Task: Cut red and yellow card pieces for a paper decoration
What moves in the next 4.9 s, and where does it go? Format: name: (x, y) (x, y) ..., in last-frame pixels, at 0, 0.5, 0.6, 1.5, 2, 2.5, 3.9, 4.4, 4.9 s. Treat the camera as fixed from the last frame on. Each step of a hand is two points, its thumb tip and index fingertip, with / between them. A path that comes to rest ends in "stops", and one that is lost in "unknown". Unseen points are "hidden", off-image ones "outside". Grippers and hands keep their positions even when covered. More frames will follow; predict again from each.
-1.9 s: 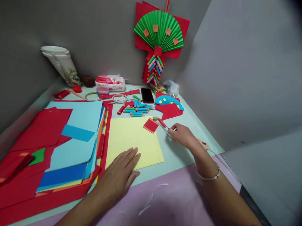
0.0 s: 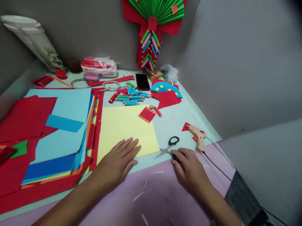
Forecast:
black-handled scissors: (169, 149) (169, 149) (169, 148) (165, 152) (164, 150) (161, 152) (150, 158) (144, 157) (138, 160)
left hand: (136, 162)/(142, 147) (139, 171)/(143, 147) (140, 173)/(143, 146) unknown
right hand: (176, 161)/(171, 152) (176, 161)/(170, 151) (177, 161)/(170, 151) (173, 165)/(165, 155) (172, 163)/(164, 153) (168, 165)/(160, 155) (156, 171)/(147, 161) (149, 173)/(141, 163) (143, 177)/(135, 166)

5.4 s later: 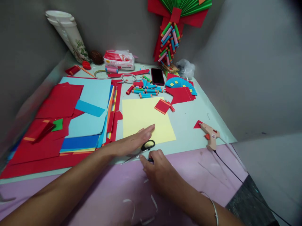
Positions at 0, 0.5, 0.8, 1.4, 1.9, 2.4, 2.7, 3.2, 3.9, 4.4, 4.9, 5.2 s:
black-handled scissors: (143, 151) (176, 135) (160, 115) (115, 108) (111, 113) stops
large yellow card sheet: (147, 120) (146, 120) (144, 122) (144, 132) (144, 130) (145, 132) (145, 133) stops
yellow card strip: hidden hidden hidden hidden hidden (147, 152) (144, 153) (144, 153) (144, 157) (168, 119) (158, 98) (158, 98)
small red card square with orange edges: (162, 107) (162, 107) (162, 107) (162, 107) (162, 107) (162, 107) (162, 107) (162, 107) (162, 107) (163, 113) (163, 118) (165, 121)
left hand: (151, 134)/(156, 127) (152, 144)/(153, 129) (150, 157)/(149, 136) (146, 160)/(148, 143) (147, 158)/(149, 146) (139, 162)/(141, 143) (112, 153)/(121, 145) (115, 147)/(121, 144) (116, 146)/(121, 143) (116, 147)/(122, 144) (119, 153)/(123, 144) (121, 160)/(123, 143)
right hand: (149, 167)/(140, 156) (181, 150)/(176, 138) (162, 125)/(159, 116) (116, 117)/(113, 109) (150, 128)/(146, 122) (165, 158)/(161, 144) (165, 158)/(161, 145) (166, 159)/(162, 145) (167, 161)/(162, 149) (182, 113)/(178, 116) (162, 120)/(163, 110) (159, 164)/(154, 152)

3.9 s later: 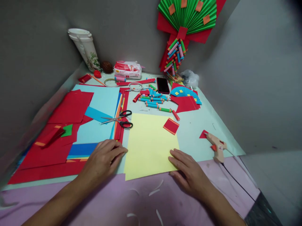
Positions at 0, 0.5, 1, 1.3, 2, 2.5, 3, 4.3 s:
yellow card strip: (151, 166) (175, 127) (165, 107) stops
small red card square with orange edges: (171, 126) (171, 127) (171, 127) (178, 121) stops
left hand: (123, 153)/(127, 151) (124, 155)/(129, 152) (125, 161)/(130, 152) (128, 169)/(130, 151) (122, 160)/(131, 156) (126, 159)/(131, 159) (123, 159)/(128, 157) (128, 152)/(126, 156)
right hand: (174, 172)/(169, 158) (189, 122)/(185, 125) (169, 129)/(170, 119) (166, 175)/(161, 161) (176, 170)/(165, 163) (178, 154)/(170, 146) (192, 156)/(179, 149) (179, 150)/(182, 156)

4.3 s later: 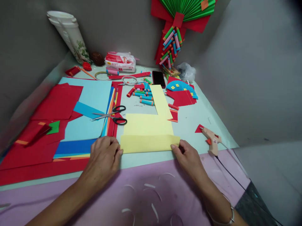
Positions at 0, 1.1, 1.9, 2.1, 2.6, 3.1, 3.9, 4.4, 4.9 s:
left hand: (121, 149)/(120, 153) (121, 149)/(122, 152) (122, 149)/(121, 152) (122, 149)/(121, 152) (122, 149)/(122, 151) (122, 149)/(121, 151) (126, 155)/(147, 143) (135, 160)/(150, 149) (124, 167)/(134, 153)

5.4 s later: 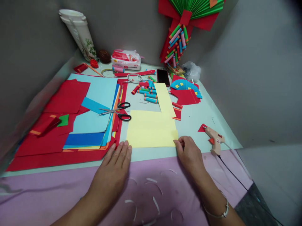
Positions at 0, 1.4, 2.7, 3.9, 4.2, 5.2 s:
black-handled scissors: (118, 111) (118, 111) (118, 111) (118, 111) (117, 111) (191, 143)
left hand: (120, 164)/(130, 149) (124, 164)/(130, 148) (135, 172)/(130, 152) (150, 168)/(146, 148) (151, 166)/(147, 147) (152, 150)/(154, 136)
right hand: (177, 140)/(179, 145) (166, 159)/(168, 147) (169, 161)/(173, 148) (128, 127)/(129, 119) (116, 118)/(121, 115) (193, 152)/(193, 148)

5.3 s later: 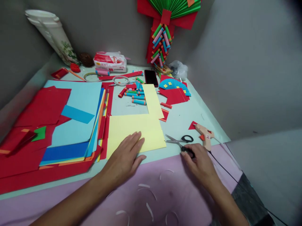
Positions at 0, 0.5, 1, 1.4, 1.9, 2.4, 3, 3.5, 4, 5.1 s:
black-handled scissors: (182, 143) (181, 142) (179, 145) (177, 145) (177, 145) (175, 146) (174, 151) (168, 151) (165, 150) (163, 152)
left hand: (143, 156)/(144, 141) (143, 156)/(144, 141) (144, 155)/(145, 140) (150, 169)/(147, 140) (150, 170)/(149, 140) unknown
right hand: (185, 152)/(184, 148) (184, 151)/(183, 147) (184, 153)/(181, 147) (182, 155)/(176, 147) (182, 155)/(175, 146) (180, 157)/(173, 148) (178, 161)/(170, 152) (172, 163)/(164, 153) (169, 162)/(162, 153) (165, 162)/(159, 153)

